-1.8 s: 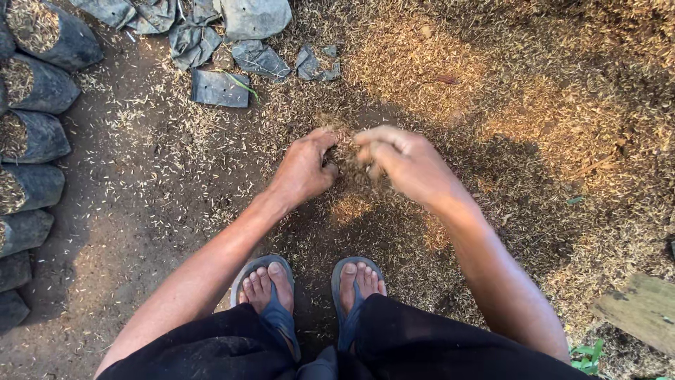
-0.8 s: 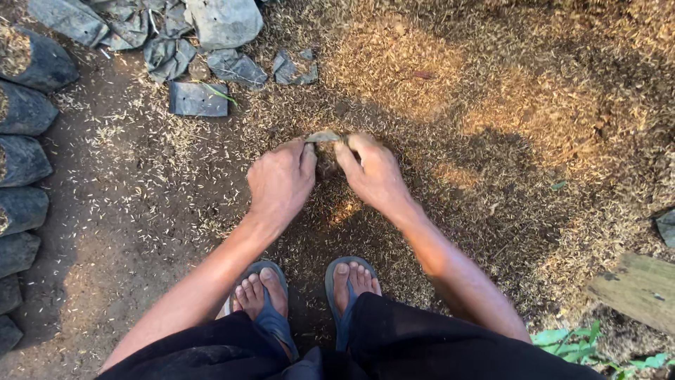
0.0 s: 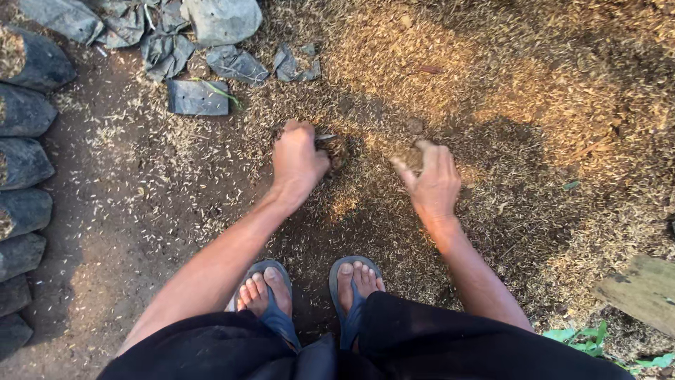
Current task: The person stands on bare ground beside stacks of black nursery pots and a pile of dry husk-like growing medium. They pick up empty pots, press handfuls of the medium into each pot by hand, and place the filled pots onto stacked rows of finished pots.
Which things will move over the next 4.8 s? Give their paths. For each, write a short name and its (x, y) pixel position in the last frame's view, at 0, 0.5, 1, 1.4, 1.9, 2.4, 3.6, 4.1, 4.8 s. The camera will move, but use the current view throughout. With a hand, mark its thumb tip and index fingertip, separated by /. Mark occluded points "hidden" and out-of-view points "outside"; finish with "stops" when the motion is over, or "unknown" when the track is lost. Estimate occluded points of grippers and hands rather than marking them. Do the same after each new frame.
black plastic nursery bag: (327, 150) (343, 152) (338, 154) (337, 159) (337, 158) (333, 155) (331, 163) (332, 165) (336, 166)
left hand: (314, 156)/(310, 140) (325, 150)/(339, 123) (328, 138)/(328, 130) (331, 141)/(329, 132) (331, 140)/(330, 133) (319, 153)/(318, 140) (315, 159)/(314, 152) (321, 163)/(318, 152) (321, 172)/(319, 179)
right hand: (393, 159)/(422, 143) (449, 130)/(430, 139) (460, 113)/(432, 127) (413, 142)/(440, 120) (405, 117)/(391, 134) (375, 111)/(350, 129) (328, 192)/(335, 176) (338, 189)/(339, 175) (339, 193)/(346, 181)

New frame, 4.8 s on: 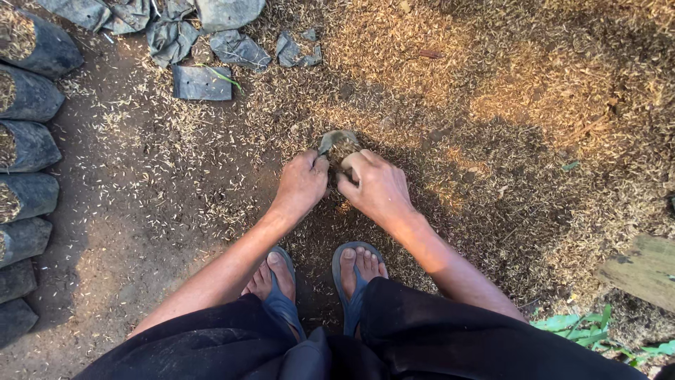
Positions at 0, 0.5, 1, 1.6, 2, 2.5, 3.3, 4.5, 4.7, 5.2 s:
black plastic nursery bag: (337, 151) (343, 146) (345, 153) (337, 148) (336, 146) (343, 142) (331, 139) (333, 139) (336, 142) (325, 140)
left hand: (323, 158)/(321, 166) (323, 156)/(322, 163) (329, 163)/(323, 170) (336, 151)/(309, 146) (320, 153)/(321, 133) (316, 139)/(311, 130) (327, 157)/(321, 158) (331, 150)/(326, 135) (328, 151)/(324, 137) (318, 146)/(315, 137)
right hand: (341, 176)/(347, 165) (335, 176)/(342, 156) (338, 182)/(344, 167) (437, 122)/(432, 111) (404, 144)/(413, 119) (387, 171)/(387, 157) (343, 149)/(343, 151) (345, 141)/(349, 130) (343, 148)/(345, 138) (335, 143)/(340, 137)

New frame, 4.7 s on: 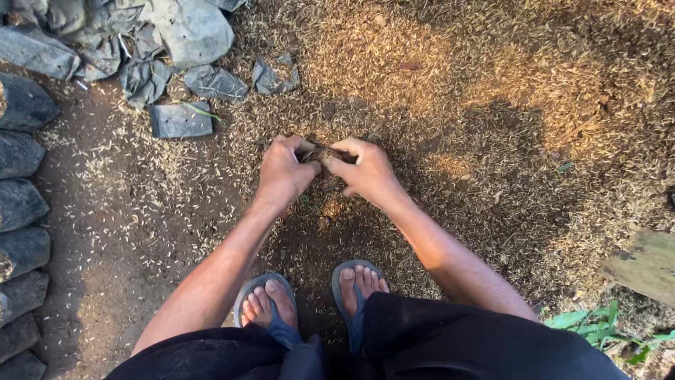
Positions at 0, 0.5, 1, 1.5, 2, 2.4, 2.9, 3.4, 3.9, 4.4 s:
left hand: (317, 168)/(312, 153) (306, 164)/(302, 155) (309, 160)/(292, 151) (313, 156)/(304, 143) (323, 162)/(311, 154) (318, 159)/(306, 149) (312, 153)/(305, 139) (311, 158)/(306, 145) (320, 167)/(306, 153) (315, 159)/(304, 144)
right hand: (331, 164)/(333, 153) (323, 159)/(327, 152) (411, 125)/(434, 103) (410, 144)/(422, 119) (393, 176)/(399, 159) (358, 154)/(368, 138) (325, 143)/(334, 140) (327, 155)/(327, 149) (420, 144)/(430, 129) (398, 153)/(401, 143)

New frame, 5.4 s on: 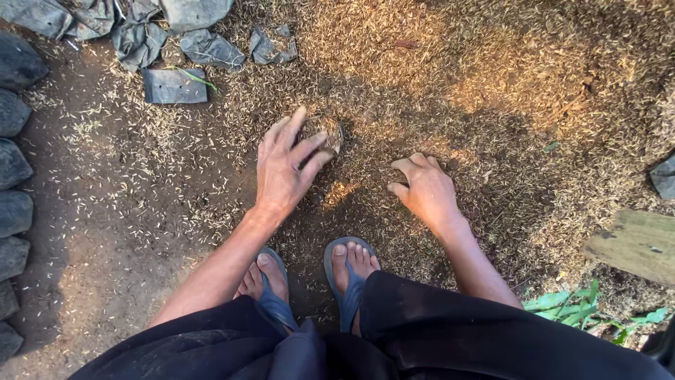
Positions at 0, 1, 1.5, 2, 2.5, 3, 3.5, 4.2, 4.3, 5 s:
black plastic nursery bag: (323, 138) (324, 137) (325, 142) (319, 143) (322, 122) (274, 108) outside outside outside outside
left hand: (330, 160)/(323, 136) (313, 131)/(305, 113) (294, 128)/(293, 131) (296, 137)/(300, 132) (299, 109)/(306, 117) (196, 126)/(233, 125) (137, 178)/(117, 173) (151, 179)/(121, 174) (151, 180)/(120, 175) (170, 189)/(141, 178)
right hand: (390, 182)/(397, 162) (348, 138)/(346, 129) (385, 167)/(389, 158) (331, 144)/(341, 112) (334, 130)/(353, 107) (267, 108)/(281, 75) outside outside outside outside

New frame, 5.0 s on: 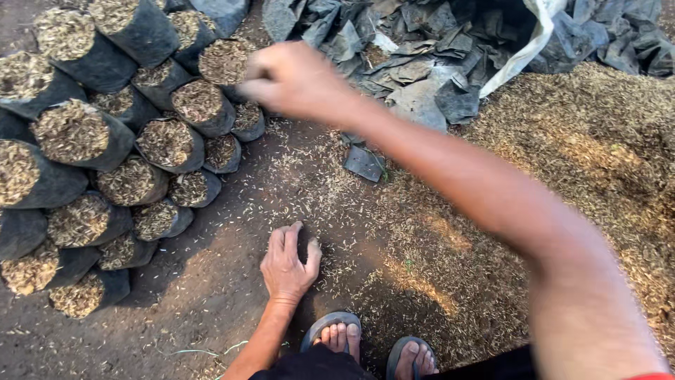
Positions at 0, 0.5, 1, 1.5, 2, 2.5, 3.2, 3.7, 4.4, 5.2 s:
dusty black plastic nursery bag: hidden hidden hidden (417, 30) (490, 114) (539, 175) (548, 175) (540, 183) (505, 201) (487, 222)
crumpled grey plastic nursery bag: (413, 72) (385, 60) (416, 59) hidden hidden hidden hidden hidden hidden hidden
left hand: (313, 242)/(299, 223) (311, 243)/(297, 224) (310, 244)/(294, 225) (308, 237)/(293, 221) (488, 95)/(475, 100) (539, 196)/(553, 185) (547, 186)/(529, 176) (517, 164)/(507, 161) (486, 202)/(481, 194) (476, 207)/(481, 215)
right hand: (259, 84)/(264, 86) (406, 61)/(410, 62) (464, 10)/(460, 14) (440, 40)/(437, 42) (520, 124)/(501, 131) (560, 163)/(534, 169) (577, 176)/(553, 176) (569, 218)/(568, 194) (508, 239)/(504, 225) (500, 233)/(522, 200)

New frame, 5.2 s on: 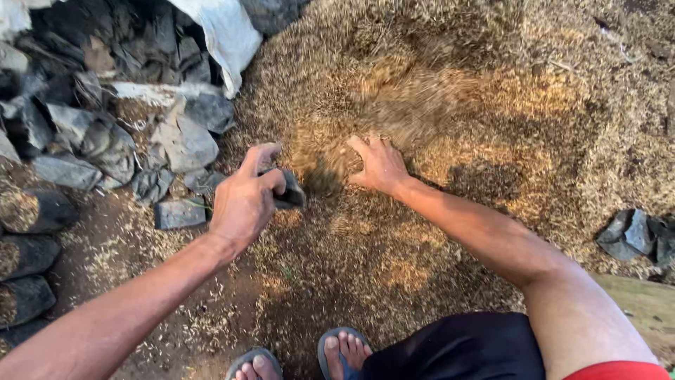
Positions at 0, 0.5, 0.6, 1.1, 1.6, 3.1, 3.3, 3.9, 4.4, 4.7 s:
dusty black plastic nursery bag: (287, 190) (267, 199) (268, 198) (289, 214) (300, 224) (300, 219) (296, 217) (281, 217) (308, 226) (305, 230)
left hand: (268, 184)/(275, 189) (252, 207)/(264, 191) (255, 207)/(265, 190) (272, 222)/(280, 206) (281, 235)/(291, 215) (288, 225)/(298, 199) (285, 228)/(284, 193) (269, 219)/(266, 206) (290, 222)/(290, 219) (299, 212)/(297, 206)
right hand: (347, 177)/(349, 136) (390, 139)/(398, 123) (373, 156)/(385, 142) (368, 194)/(381, 182) (315, 201)/(309, 201) (318, 239)/(302, 229) (325, 230)/(303, 225) (364, 230)/(376, 225) (361, 184)/(349, 199) (346, 168)/(331, 182)

